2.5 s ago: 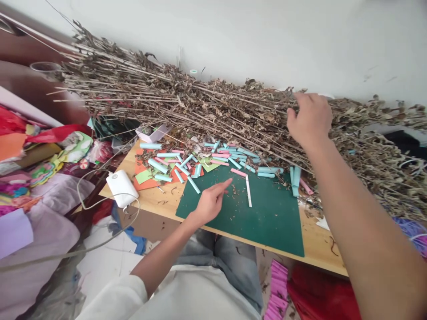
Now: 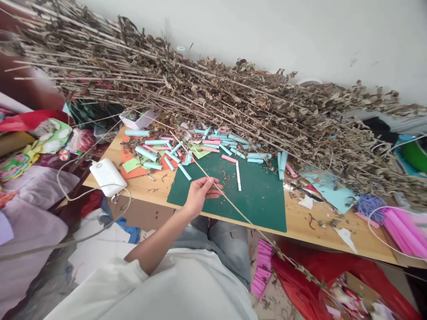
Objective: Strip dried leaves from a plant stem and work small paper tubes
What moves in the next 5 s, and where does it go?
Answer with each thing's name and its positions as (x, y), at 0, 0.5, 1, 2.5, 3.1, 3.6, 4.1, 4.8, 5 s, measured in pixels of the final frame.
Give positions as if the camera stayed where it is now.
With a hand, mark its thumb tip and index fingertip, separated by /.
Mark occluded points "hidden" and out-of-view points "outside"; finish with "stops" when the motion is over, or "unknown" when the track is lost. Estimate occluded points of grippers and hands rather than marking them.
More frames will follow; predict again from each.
long dried plant stem: (248, 221) (245, 246) (235, 241) (234, 239) (233, 238) (232, 236) stops
left hand: (215, 177)/(218, 182) (238, 218)/(242, 224) (239, 233)/(243, 241) (239, 235)/(242, 245) (238, 234)/(240, 245) (236, 234)/(239, 244) (238, 237)/(241, 247) (238, 239)/(242, 250) (239, 241)/(243, 252)

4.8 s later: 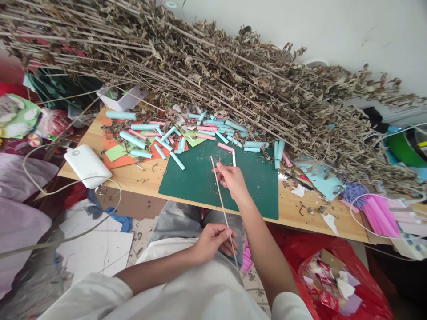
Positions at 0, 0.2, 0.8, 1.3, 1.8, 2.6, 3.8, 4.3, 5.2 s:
long dried plant stem: (228, 226) (228, 224) (229, 224) (228, 226) (223, 224) (239, 181) (231, 187) (218, 182) (204, 177)
left hand: (233, 229)/(236, 238) (234, 231)/(237, 240) (236, 237)/(241, 249) (232, 237)/(236, 247) (207, 186)/(209, 191) (200, 158)/(201, 161) (204, 167)/(201, 168) (195, 166)/(193, 170) (181, 163)/(179, 164)
right hand: (218, 162)/(214, 172) (216, 160)/(214, 167) (220, 155)/(217, 163) (226, 157)/(223, 159) (228, 167)/(225, 172) (219, 174)/(217, 167) (227, 161)/(222, 162) (225, 188)/(221, 181) (225, 175)/(223, 169)

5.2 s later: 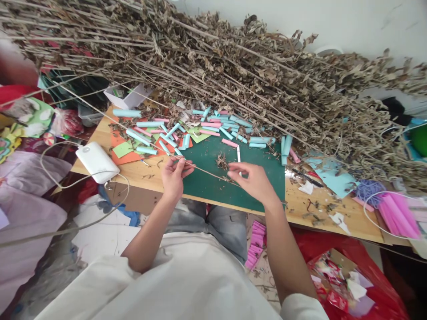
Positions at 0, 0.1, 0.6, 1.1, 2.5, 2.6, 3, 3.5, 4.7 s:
long dried plant stem: (207, 172) (207, 172) (211, 174) (203, 171) (198, 172) (197, 171) (198, 172) (195, 171) (191, 172)
left hand: (184, 158)/(183, 160) (184, 158)/(182, 158) (204, 167)/(203, 167) (192, 163)/(192, 164) (199, 169)/(199, 169) (198, 168)/(198, 168) (208, 173)/(206, 172) (200, 170)/(197, 169) (202, 173)/(199, 170)
right hand: (228, 171)/(226, 165) (225, 180)/(223, 175) (220, 171)/(218, 172) (229, 173)/(227, 168) (225, 163)/(222, 156) (221, 171)/(220, 163) (217, 175)/(215, 178) (219, 178)/(218, 164) (233, 166)/(229, 160)

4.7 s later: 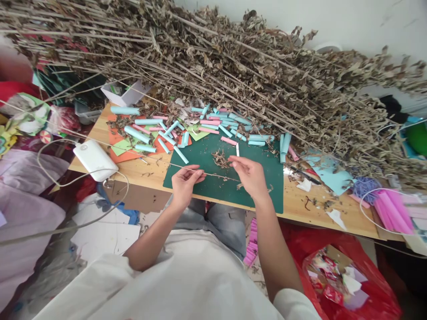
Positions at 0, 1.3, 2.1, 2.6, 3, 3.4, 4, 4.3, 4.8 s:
long dried plant stem: (190, 170) (176, 166) (171, 165) (168, 166) (164, 164) stops
left hand: (201, 171)/(198, 167) (185, 164)/(181, 163) (179, 164)/(176, 163) (177, 164)/(173, 163) (172, 161)/(169, 161) (169, 160)/(165, 160) (167, 161)/(163, 161) stops
right hand: (232, 163)/(228, 158) (227, 181)/(223, 175) (230, 159)/(228, 153) (228, 174)/(225, 175) (233, 161)/(230, 162) (236, 171)/(230, 163) (241, 167)/(240, 170) (238, 164)/(234, 159) (238, 177)/(233, 175)

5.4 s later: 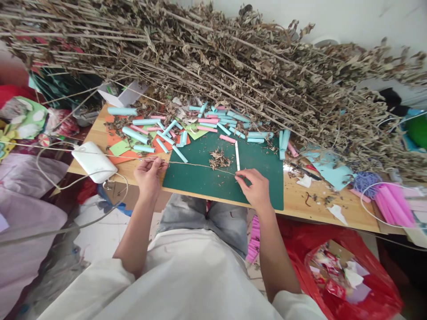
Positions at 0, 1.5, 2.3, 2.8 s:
long dried plant stem: (161, 162) (159, 162) (150, 162) (149, 164)
left hand: (161, 158)/(158, 159) (163, 159)/(160, 160) (139, 155)/(148, 155) (146, 158)/(156, 158)
right hand: (238, 176)/(235, 176) (246, 165)/(240, 160) (275, 185)/(274, 184) unknown

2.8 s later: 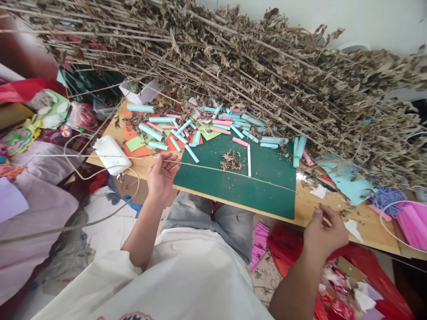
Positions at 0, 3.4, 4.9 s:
thin dried plant stem: hidden (153, 79) (132, 94)
left hand: (161, 154)/(171, 155) (85, 72)/(91, 70) (42, 80)/(42, 77)

